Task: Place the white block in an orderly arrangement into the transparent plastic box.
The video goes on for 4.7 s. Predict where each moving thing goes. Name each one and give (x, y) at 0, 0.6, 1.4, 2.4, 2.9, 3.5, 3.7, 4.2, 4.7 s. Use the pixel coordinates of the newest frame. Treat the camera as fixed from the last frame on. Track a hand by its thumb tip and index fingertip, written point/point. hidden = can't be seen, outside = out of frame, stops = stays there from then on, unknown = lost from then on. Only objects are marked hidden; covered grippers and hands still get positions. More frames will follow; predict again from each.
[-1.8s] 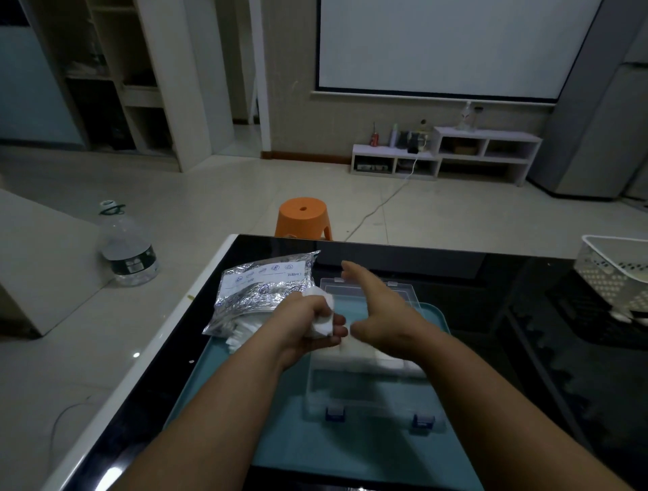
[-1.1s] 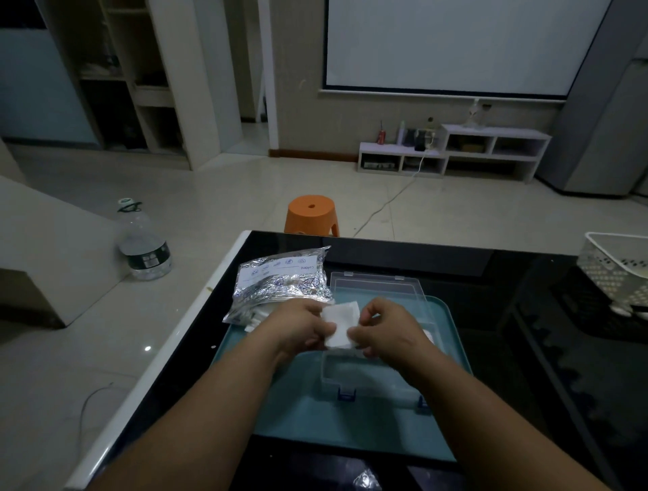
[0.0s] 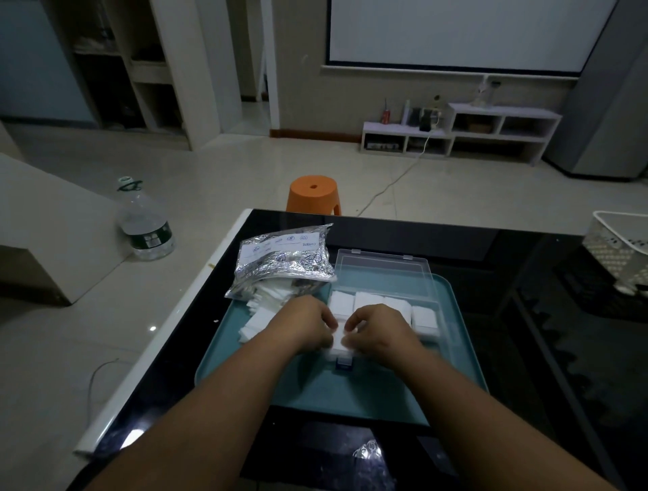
stack of white pads: hidden hidden (277, 317) (331, 270) (337, 278) (339, 275) (346, 277) (344, 268) (321, 268)
left hand: (329, 340)/(338, 326) (307, 312)/(318, 309) (275, 329)/(281, 315) (329, 277)/(337, 264) (332, 285)/(335, 269) (336, 282)/(335, 267) (334, 273)/(341, 267) (329, 246)/(340, 257) (341, 271)/(349, 271)
right hand: (341, 339)/(343, 331) (345, 313)/(343, 312) (328, 309)/(325, 304) (341, 268)/(347, 265) (354, 267)/(350, 274) (354, 263)/(351, 270) (358, 264)/(357, 271) (351, 278)/(365, 267) (344, 274)/(361, 268)

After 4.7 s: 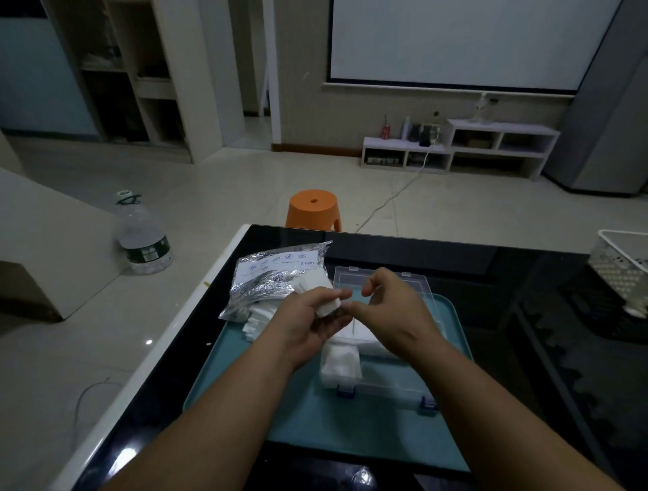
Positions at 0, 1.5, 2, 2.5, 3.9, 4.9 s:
stack of white pads: (319, 291) (347, 312) (343, 308) (345, 338) (346, 355) (342, 359)
left hand: (340, 293)/(349, 294) (356, 317)/(366, 310) (342, 315)/(340, 307) (331, 337)/(329, 328) (336, 360)/(343, 335) (289, 311)/(306, 311)
right hand: (344, 297)/(361, 291) (331, 338)/(333, 255) (360, 303)/(369, 299) (357, 343)/(356, 340) (352, 368)/(349, 345) (360, 321)/(352, 320)

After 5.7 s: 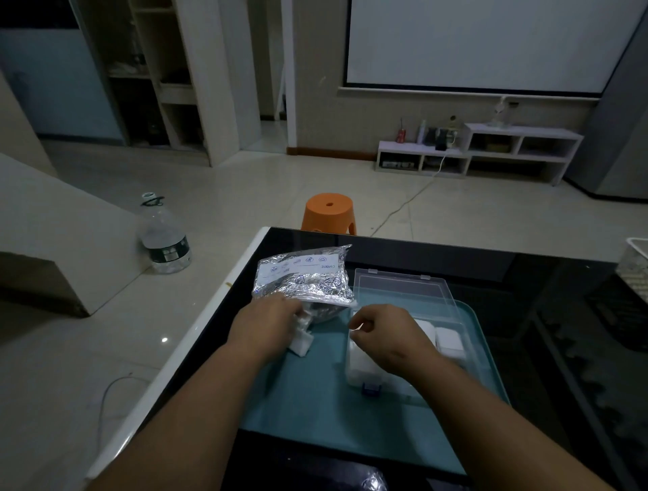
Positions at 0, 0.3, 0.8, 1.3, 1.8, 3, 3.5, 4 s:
stack of white pads: hidden hidden hidden hidden (303, 324) (320, 294) (345, 303) (373, 296)
left hand: (291, 322)/(304, 309) (299, 339)/(304, 310) (292, 331)/(302, 305) (293, 324)/(303, 309) (295, 333)/(304, 312) (320, 295)/(315, 300) (341, 302)/(331, 309) (339, 296)/(341, 305)
right hand: (355, 326)/(347, 324) (354, 327)/(348, 323) (354, 327)/(350, 321) (355, 328)/(350, 322) (355, 329)/(352, 323) (362, 308)/(360, 305) (356, 300)/(359, 300) (380, 296)/(379, 297)

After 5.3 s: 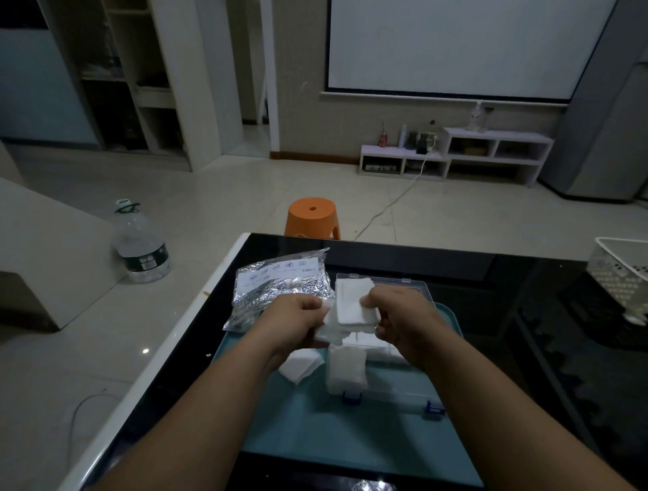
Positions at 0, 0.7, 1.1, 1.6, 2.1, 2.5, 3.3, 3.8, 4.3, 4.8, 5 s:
stack of white pads: (353, 306) (351, 312) (344, 303) (344, 308) (337, 299) (321, 302) (336, 326) (338, 326) (348, 315) (375, 310) (382, 325)
left hand: (326, 314)/(332, 314) (336, 329)/(349, 311) (324, 316)/(333, 302) (336, 295)/(345, 302) (314, 267)/(344, 284) (341, 300)/(333, 283) (354, 329)/(353, 291) (347, 323)/(351, 309) (355, 310)/(354, 304) (363, 307)/(356, 292) (372, 320)/(358, 312)
right hand: (362, 304)/(357, 304) (357, 308)/(353, 303) (354, 301)/(351, 296) (352, 305)/(354, 293) (347, 306)/(362, 294) (342, 306)/(364, 305) (320, 356)/(323, 264) (327, 355)/(330, 266) (368, 304)/(376, 300) (381, 312)/(395, 304) (392, 327)/(395, 319)

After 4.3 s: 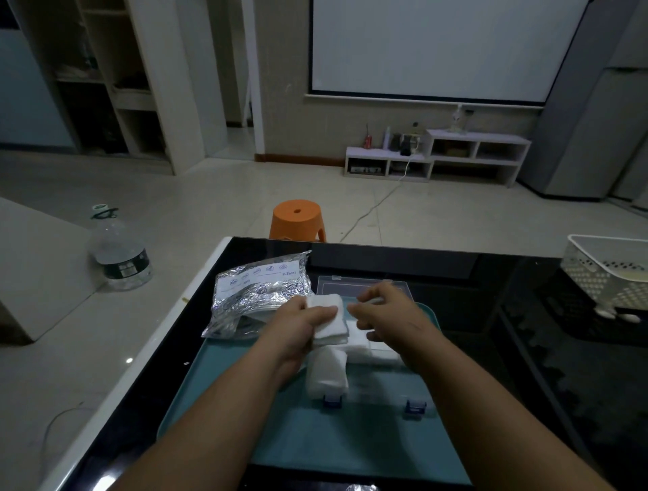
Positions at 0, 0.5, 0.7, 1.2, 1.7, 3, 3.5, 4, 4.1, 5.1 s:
stack of white pads: (327, 318) (354, 312) (361, 327) (364, 359) (360, 373) stops
thin bunch of white pads: (277, 368) (277, 368) (277, 368) (277, 368) (277, 368) (277, 368) (278, 367) (307, 331) (313, 334) (328, 323)
left hand: (335, 313)/(334, 306) (342, 309)/(336, 294) (352, 322)/(338, 315) (358, 346)/(355, 344) (353, 377)/(357, 358) (285, 353)/(269, 347) (271, 378)/(260, 362) (306, 348)/(304, 318) (313, 350)/(312, 320) (314, 333)/(323, 314)
right hand: (348, 306)/(356, 301) (361, 313)/(374, 305) (372, 329)/(375, 321) (380, 360)/(377, 355) (365, 373)/(366, 369) (349, 337)/(334, 335) (344, 335)/(332, 335) (341, 306)/(336, 310) (341, 301)/(337, 313) (342, 297)/(343, 303)

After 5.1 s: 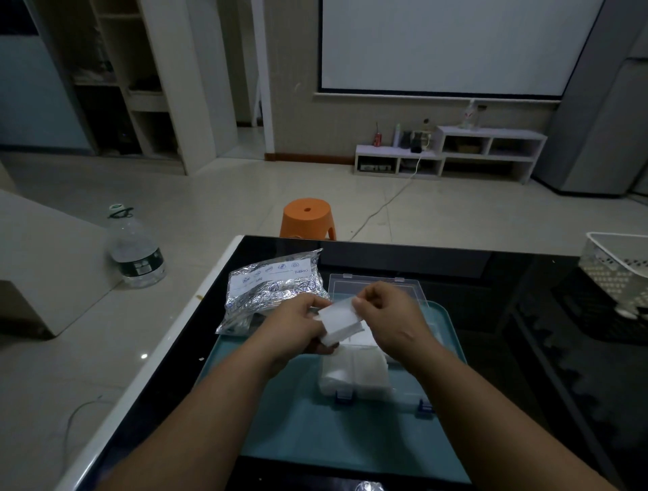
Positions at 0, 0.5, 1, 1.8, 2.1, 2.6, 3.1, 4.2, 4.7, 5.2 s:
silver foil bag: (271, 286) (271, 286) (271, 286) (271, 286) (271, 286) (271, 286) (278, 290) (280, 292) (271, 282) (278, 267)
thin bunch of white pads: (340, 321) (341, 321) (362, 331) (367, 372) (368, 367) stops
loose pile of white pads: hidden hidden (275, 321) (275, 321) (275, 321) (277, 326) (279, 330) (258, 364) stops
left hand: (326, 330)/(334, 312) (329, 323)/(333, 305) (350, 329)/(352, 322) (362, 360)/(365, 355) (328, 347)/(345, 344) (281, 308)/(289, 305) (244, 307)/(225, 298) (234, 306)/(238, 299) (234, 262)/(239, 265) (237, 289)/(235, 286)
right hand: (354, 295)/(354, 301) (355, 298)/(359, 299) (377, 331)/(372, 326) (380, 362)/(376, 361) (391, 341)/(387, 345) (340, 310)/(331, 306) (311, 306)/(315, 301) (306, 289)/(304, 281) (298, 273)/(302, 278) (317, 290)/(336, 267)

